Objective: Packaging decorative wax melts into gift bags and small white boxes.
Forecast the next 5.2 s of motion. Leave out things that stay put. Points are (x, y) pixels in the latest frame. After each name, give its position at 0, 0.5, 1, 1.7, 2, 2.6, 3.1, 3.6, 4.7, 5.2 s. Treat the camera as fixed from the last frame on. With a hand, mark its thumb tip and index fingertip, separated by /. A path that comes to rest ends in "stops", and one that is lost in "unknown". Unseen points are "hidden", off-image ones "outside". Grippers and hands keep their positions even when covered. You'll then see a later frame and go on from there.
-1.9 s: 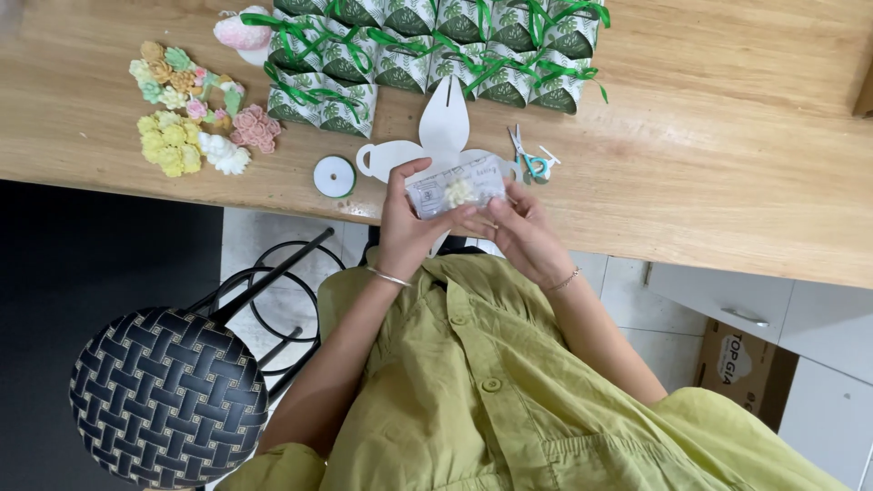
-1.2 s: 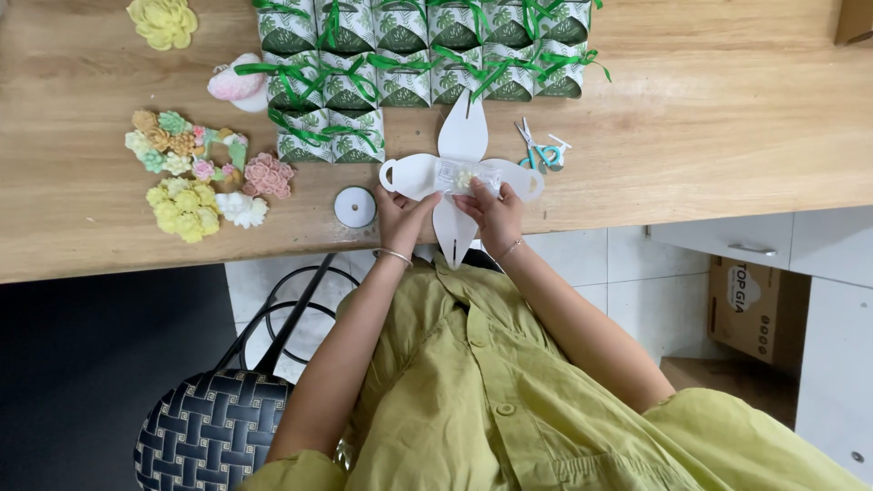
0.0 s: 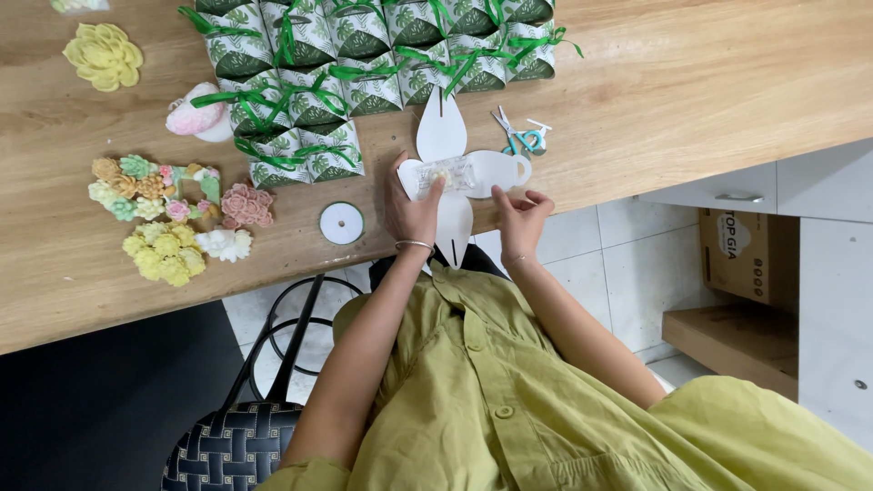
green and white folding gift box: (449, 176) (450, 174) (455, 174) (461, 181) (484, 190) stops
left hand: (443, 181)/(405, 154) (447, 186)/(423, 144) (455, 185)/(428, 142) (450, 174)/(444, 171) (478, 186)/(470, 185) (472, 192)/(470, 180) (469, 189)/(474, 176) (470, 192)/(470, 174) (460, 196)/(461, 175) (467, 192)/(466, 174)
right hand: (496, 188)/(528, 191) (455, 188)/(461, 177) (453, 198)/(459, 162) (475, 189)/(464, 164) (498, 188)/(490, 176) (501, 195)/(488, 181) (498, 195)/(489, 181) (491, 192)/(487, 184) (489, 194)/(482, 189) (491, 187)/(485, 180)

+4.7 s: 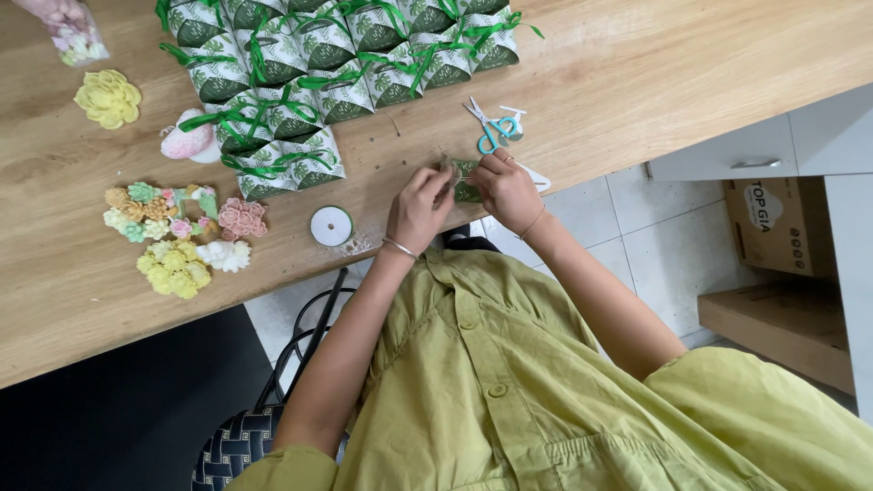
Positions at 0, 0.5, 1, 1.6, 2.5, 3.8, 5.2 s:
green and white folding gift box: (465, 180) (462, 179) (466, 178) (464, 176) (463, 172) (478, 166) (473, 160)
left hand: (451, 192)/(450, 171) (458, 187)/(456, 170) (455, 171)/(454, 167) (458, 183)/(450, 165) (457, 171)/(454, 153) (462, 159)/(461, 153) (464, 163)/(456, 155)
right hand: (481, 188)/(473, 183) (483, 181)/(475, 174) (484, 171)/(478, 165) (473, 170)/(472, 161) (473, 166)/(476, 151) (475, 157)/(478, 156) (478, 159)/(481, 160)

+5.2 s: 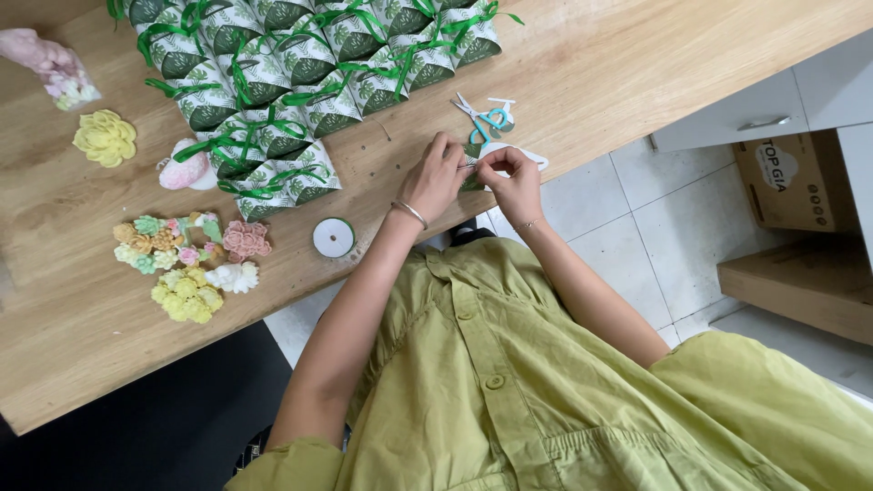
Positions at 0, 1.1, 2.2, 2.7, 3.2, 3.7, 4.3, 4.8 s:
green and white folding gift box: (476, 168) (471, 171) (474, 165) (475, 171) (473, 177) (465, 180) (462, 186) (460, 187)
left hand: (468, 171)/(458, 164) (471, 172)/(456, 166) (468, 170)/(466, 160) (466, 172)/(459, 167) (463, 187)/(457, 180) (465, 185)/(462, 171) (463, 191)/(453, 184) (462, 193)/(456, 183)
right hand: (481, 165)/(484, 166) (481, 162)/(479, 166) (473, 159)/(473, 167) (521, 174)/(532, 158) (519, 162)/(529, 164) (478, 195)/(475, 154) (493, 183)/(475, 172) (473, 197)/(468, 170)

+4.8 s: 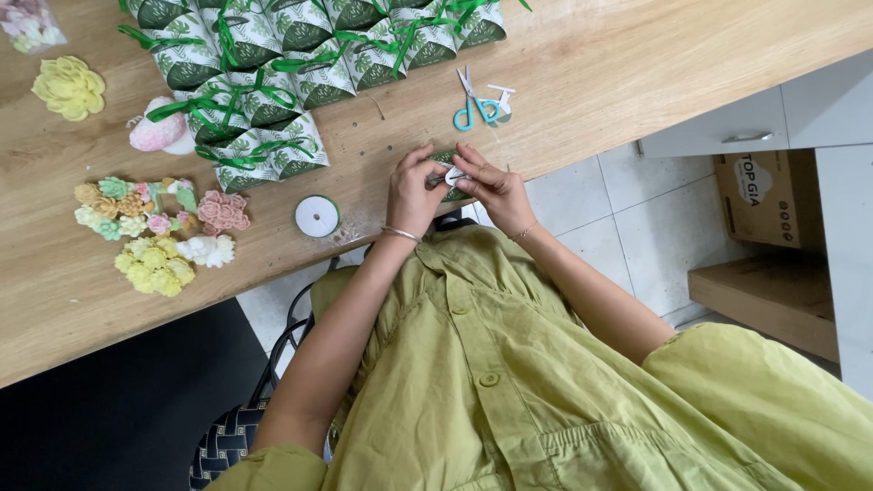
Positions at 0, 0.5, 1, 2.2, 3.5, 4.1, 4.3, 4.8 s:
green and white folding gift box: (446, 176) (433, 178) stops
left hand: (448, 182)/(442, 172) (439, 188)/(422, 165) (442, 191)/(423, 171) (434, 189)/(422, 162) (424, 177)/(423, 179) (402, 217)/(362, 175) (412, 202)/(398, 171) (431, 196)/(425, 158)
right hand: (459, 187)/(455, 159) (443, 185)/(436, 158) (480, 160)/(487, 126) (450, 170)/(444, 160) stops

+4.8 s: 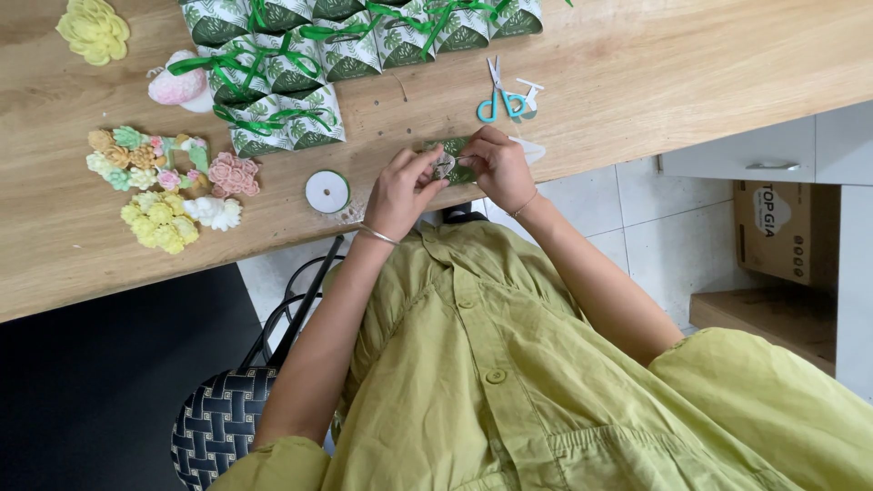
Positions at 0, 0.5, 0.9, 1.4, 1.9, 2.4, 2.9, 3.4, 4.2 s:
left hand: (444, 186)/(442, 146) (448, 183)/(446, 145) (449, 177)/(446, 145) (455, 171)/(453, 142) (459, 162)/(460, 144) (464, 164)/(461, 160) (462, 168)/(453, 157) (440, 178)/(438, 169) (446, 169)/(445, 164)
right hand: (467, 161)/(464, 155) (469, 161)/(465, 157) (469, 164)/(461, 156) (468, 162)/(470, 157) (479, 155)/(474, 151) (473, 160)/(476, 159) (477, 158)/(474, 159) (525, 152)/(536, 126) (477, 175)/(473, 167)

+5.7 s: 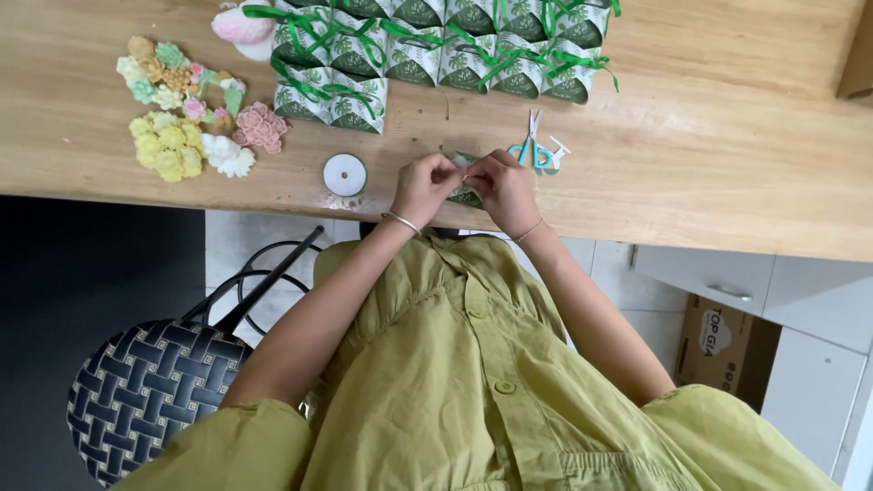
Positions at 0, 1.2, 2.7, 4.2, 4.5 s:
green and white folding gift box: (461, 179) (458, 170) (475, 174) (446, 144) (446, 144)
white spool of green ribbon: (344, 175) (344, 175) (344, 175) (398, 176) (354, 169)
left hand: (462, 173)/(454, 176) (454, 170)/(443, 167) (412, 170)/(391, 154) (391, 188)/(392, 174) (359, 172)/(361, 139)
right hand: (470, 182)/(471, 175) (468, 176)/(466, 169) (483, 184)/(492, 150) (486, 197)/(487, 202) (537, 183)/(536, 188)

